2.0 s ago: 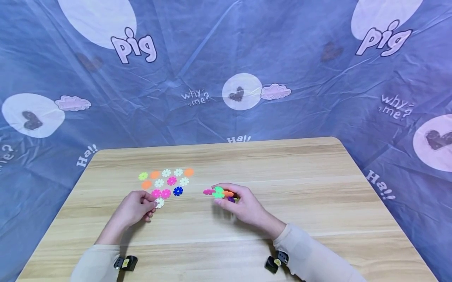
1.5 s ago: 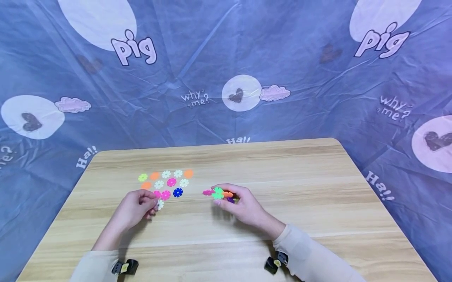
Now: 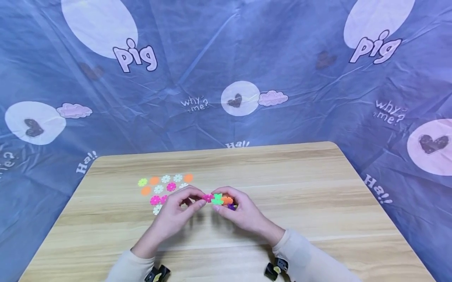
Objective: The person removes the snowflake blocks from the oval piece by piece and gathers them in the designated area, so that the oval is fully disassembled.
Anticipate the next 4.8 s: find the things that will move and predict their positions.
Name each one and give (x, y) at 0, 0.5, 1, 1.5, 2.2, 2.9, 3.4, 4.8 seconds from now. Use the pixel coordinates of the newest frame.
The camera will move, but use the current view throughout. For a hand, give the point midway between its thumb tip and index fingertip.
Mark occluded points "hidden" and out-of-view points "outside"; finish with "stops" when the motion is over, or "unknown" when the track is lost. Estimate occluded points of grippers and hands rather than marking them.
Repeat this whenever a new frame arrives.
pink snowflake block: (208, 198) (206, 199) (204, 201) (202, 201) (197, 200) (186, 201) (177, 203) (170, 207)
left hand: (209, 202) (214, 204) (211, 205) (210, 206) (199, 202) (185, 202) (175, 202) (169, 208)

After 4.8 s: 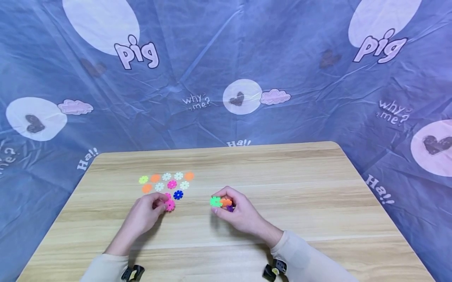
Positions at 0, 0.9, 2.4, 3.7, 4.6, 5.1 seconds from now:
green snowflake block: (215, 202) (216, 203) (212, 205) (201, 204) stops
orange snowflake block: (226, 202) (226, 203) (223, 206) (212, 203) stops
purple snowflake block: (230, 208) (230, 210) (227, 211) (219, 204) stops
left hand: (169, 205) (171, 207) (204, 206) (201, 205) (206, 206) (205, 207)

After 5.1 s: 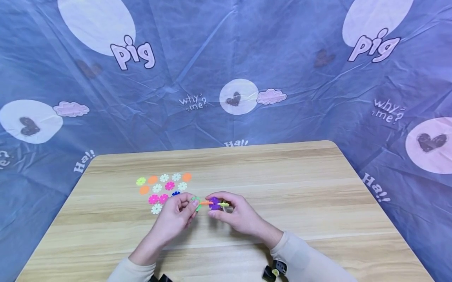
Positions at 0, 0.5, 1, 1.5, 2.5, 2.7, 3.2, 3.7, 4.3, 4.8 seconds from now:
green snowflake block: (197, 204) (194, 202) (184, 205) (174, 207) (162, 220) stops
left hand: (203, 207) (199, 203) (186, 204) (174, 206) (161, 223) (160, 223) (160, 223) (165, 211) (185, 201) (205, 201)

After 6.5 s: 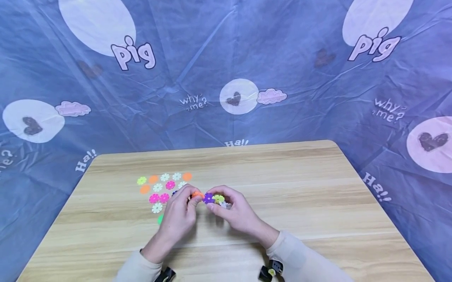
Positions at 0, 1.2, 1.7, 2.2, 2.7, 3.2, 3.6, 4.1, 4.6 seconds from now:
orange snowflake block: (198, 195) (195, 185) stops
left hand: (205, 199) (197, 186) (197, 185) (195, 186) (194, 185) (193, 185) (202, 194) (209, 203) (204, 200)

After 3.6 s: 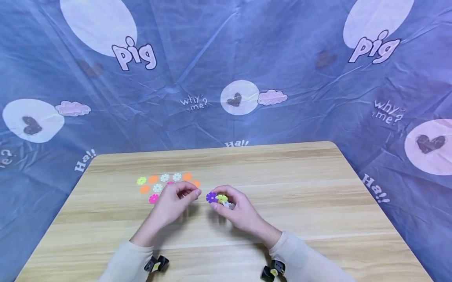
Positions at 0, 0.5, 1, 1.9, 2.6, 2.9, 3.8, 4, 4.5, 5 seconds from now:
purple snowflake block: (211, 197) (210, 201) (204, 199) (204, 197) (200, 196) (193, 192) (189, 192) stops
yellow snowflake block: (222, 199) (221, 202) (214, 200) (213, 201) stops
left hand: (203, 195) (210, 204) (205, 200) (209, 201) (204, 199) (195, 194) (190, 192) stops

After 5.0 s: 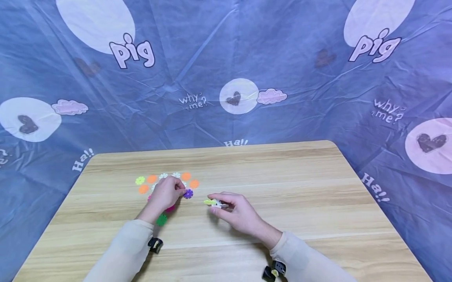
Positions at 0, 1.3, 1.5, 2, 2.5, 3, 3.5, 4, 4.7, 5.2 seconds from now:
yellow snowflake block: (210, 202) (209, 202) (205, 199) (202, 200) (201, 200) (200, 197) (199, 196) (198, 198) (188, 200) (184, 205)
left hand: (188, 195) (207, 203) (203, 201) (209, 204) (208, 204) (206, 201) (207, 199) (203, 201) (189, 200) (186, 205)

